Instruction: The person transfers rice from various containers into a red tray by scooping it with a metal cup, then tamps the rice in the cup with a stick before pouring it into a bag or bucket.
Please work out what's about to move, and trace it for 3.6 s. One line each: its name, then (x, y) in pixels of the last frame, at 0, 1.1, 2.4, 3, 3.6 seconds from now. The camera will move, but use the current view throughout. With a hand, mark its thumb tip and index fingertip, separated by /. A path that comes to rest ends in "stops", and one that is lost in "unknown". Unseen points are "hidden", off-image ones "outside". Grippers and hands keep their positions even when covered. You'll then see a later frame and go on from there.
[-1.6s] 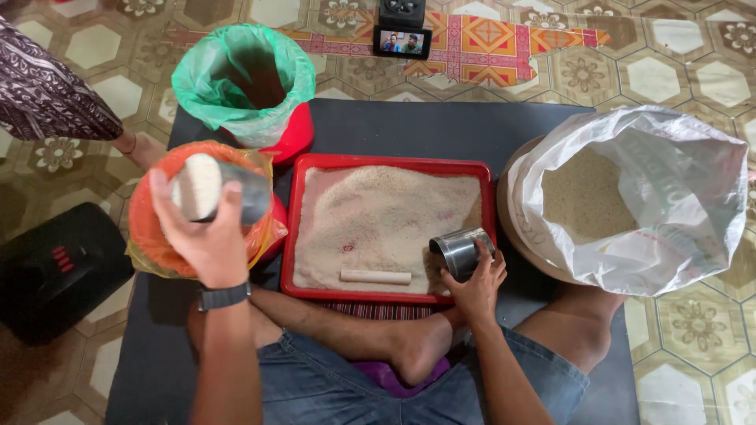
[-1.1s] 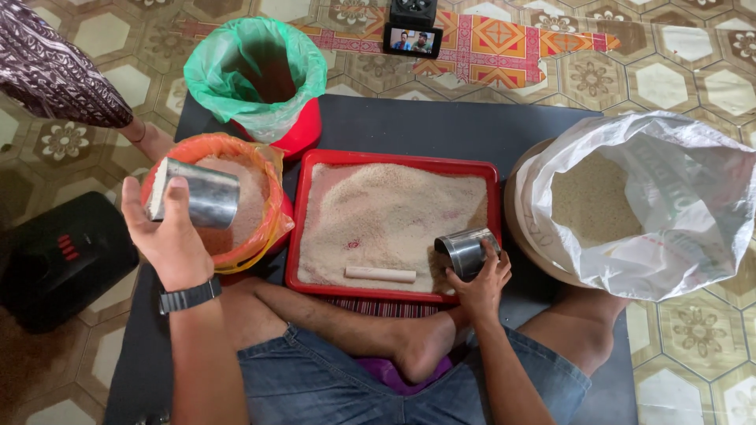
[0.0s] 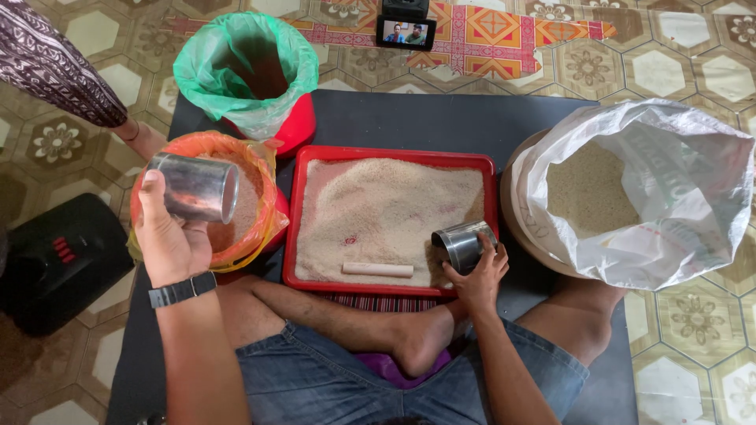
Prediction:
small metal cup: (194, 188) (215, 189) (361, 236) (382, 217) (347, 231)
large metal cup: (464, 246) (465, 244) (453, 230) (442, 218) (417, 201)
left hand: (148, 179)/(160, 164) (180, 167)/(160, 172) (380, 260)/(339, 221) (390, 224)/(355, 219) (367, 257)/(319, 222)
right hand: (446, 268)/(481, 234) (439, 262)/(480, 231) (428, 250)/(472, 216) (428, 226)/(469, 209) (400, 228)/(430, 188)

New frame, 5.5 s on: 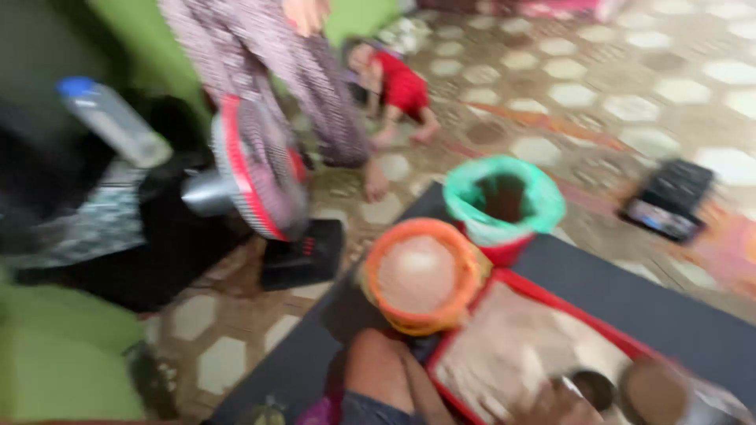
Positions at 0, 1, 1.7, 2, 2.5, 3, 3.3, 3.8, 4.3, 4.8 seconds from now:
large metal cup: (667, 396) (699, 359) (705, 358) (706, 358) (688, 350) (686, 347) (688, 346) (693, 344) (669, 346) outside
white tube stick: (573, 376) (573, 376) (557, 389) (562, 396) (547, 391) (548, 391) (547, 399) (557, 372) (495, 313) (554, 341)
left hand: (567, 417)/(576, 404) (565, 397)/(597, 370) (528, 400)/(536, 377) (522, 395)/(529, 376) (517, 387)/(524, 375) (522, 405)/(531, 393) (524, 411)/(529, 396) (518, 384)/(527, 366) (470, 337)/(465, 312) (514, 363)/(516, 340)
right hand: (660, 408)/(709, 386) (655, 375)/outside (658, 382)/outside (656, 382)/outside (639, 373)/(737, 350) (640, 372)/(733, 347) (641, 372)/(732, 347) (644, 373)/(735, 342) (629, 378)/(700, 346) outside

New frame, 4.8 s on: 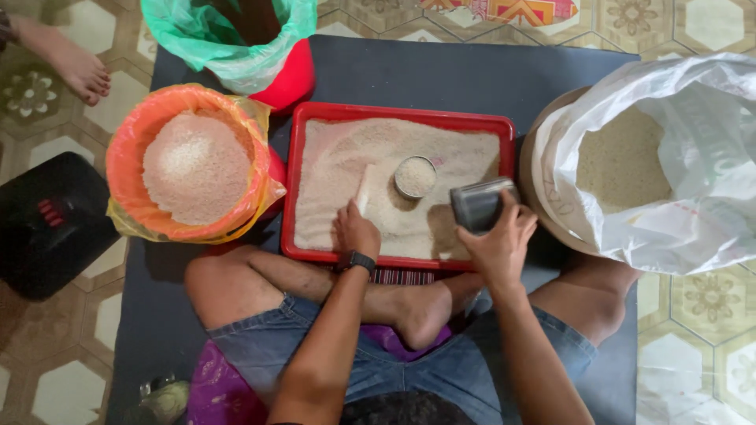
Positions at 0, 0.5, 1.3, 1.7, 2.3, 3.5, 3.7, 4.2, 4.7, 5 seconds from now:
large metal cup: (483, 204) (467, 208) (474, 187) (470, 209) stops
white tube stick: (364, 192) (358, 183) (367, 185) (420, 192) (425, 197) (404, 160) (389, 154) (422, 183) (396, 244) (393, 242)
left hand: (361, 222)/(354, 201) (357, 218)/(348, 187) (360, 213)/(358, 184) (398, 213)/(406, 188) (411, 209)/(409, 198) (401, 180)/(392, 174) (392, 174)/(381, 170) (406, 194)/(404, 185) (382, 253)/(385, 239) (407, 219)/(390, 187)
right hand: (457, 233)/(502, 192) (438, 233)/(490, 191) (456, 223)/(494, 179) (459, 245)/(485, 195) (455, 238)/(492, 193) stops

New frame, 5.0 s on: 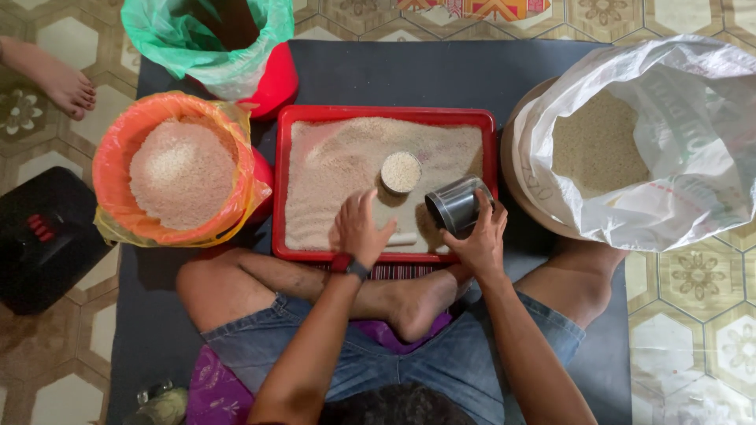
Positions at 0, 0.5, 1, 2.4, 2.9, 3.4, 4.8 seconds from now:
small metal cup: (400, 174) (401, 172) (348, 164) (154, 157) (153, 160) (238, 171) (356, 210)
large metal cup: (458, 205) (459, 204) (458, 207) (457, 209) (456, 208) (458, 205) (399, 204)
left hand: (394, 218)/(376, 187) (412, 193)/(386, 152) (374, 177)/(318, 133) (101, 154)/(128, 140) (113, 153)/(106, 142) (223, 177)/(170, 153) (374, 210)/(336, 196)
right hand: (440, 233)/(477, 190) (439, 232)/(478, 189) (438, 233)/(476, 191) (442, 236)/(479, 193) (442, 235)/(479, 193) (436, 233)/(479, 193) (381, 233)/(419, 193)

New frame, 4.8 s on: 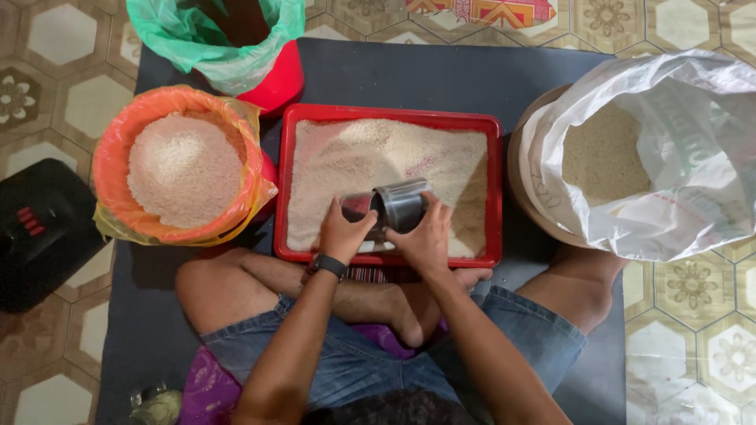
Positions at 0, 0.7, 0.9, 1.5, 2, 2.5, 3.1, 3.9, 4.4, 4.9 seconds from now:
small metal cup: (358, 209) (326, 212) (329, 208) (347, 195) (392, 178) (408, 183) stops
large metal cup: (402, 204) (435, 163) (381, 192) (405, 194) (461, 181) (466, 158) (462, 153) (463, 148) (464, 145) (467, 140)
white tube stick: (376, 246) (376, 246) (376, 246) (376, 246) (376, 246) (404, 235) (399, 237) (398, 241) (393, 244) (393, 238)
left hand: (376, 209)/(337, 195) (349, 224)/(295, 199) (352, 222)/(301, 197) (370, 201)/(315, 181) (398, 174)/(412, 190) (407, 250)/(412, 227) (382, 246)/(392, 234) (394, 250)/(394, 248) (388, 252)/(391, 239) (381, 250)/(388, 230)
right hand: (382, 233)/(422, 194) (417, 193)/(450, 148) (373, 228)/(399, 176) (417, 203)/(428, 192) (471, 199)/(492, 181) (455, 183)/(506, 147) (445, 188)/(495, 139) (443, 187)/(494, 134) (441, 185)/(494, 130) (446, 185)/(496, 127)

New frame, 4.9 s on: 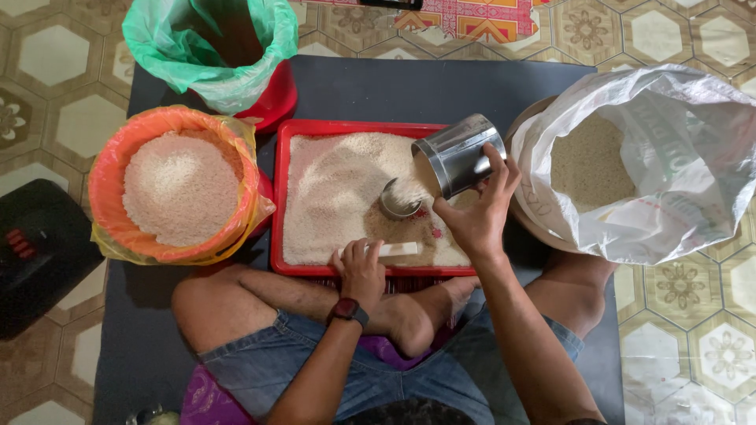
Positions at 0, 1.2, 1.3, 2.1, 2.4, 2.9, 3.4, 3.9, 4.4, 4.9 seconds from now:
large metal cup: (459, 155) (460, 150) (460, 150) (460, 148) (458, 148) (453, 150) (459, 172) (457, 223) stops
white tube stick: (387, 250) (385, 248) (385, 248) (385, 247) (385, 247) (385, 245) (384, 231) (396, 164) (423, 191) (381, 257)
left hand: (375, 262)/(382, 242) (372, 260)/(379, 240) (372, 260)/(379, 240) (371, 260)/(379, 240) (370, 259)/(378, 240) (370, 258)/(378, 239) (369, 246)/(371, 225) (384, 191)/(373, 168) (391, 211)/(397, 189) (359, 264)/(370, 245)
right hand: (440, 197)/(488, 142) (442, 197)/(488, 137) (443, 197)/(490, 137) (442, 195)/(486, 137) (441, 196)/(484, 138) (439, 198)/(477, 142) (443, 214)/(473, 166) (444, 255)/(468, 207) (441, 252)/(467, 207) (438, 247)/(471, 205)

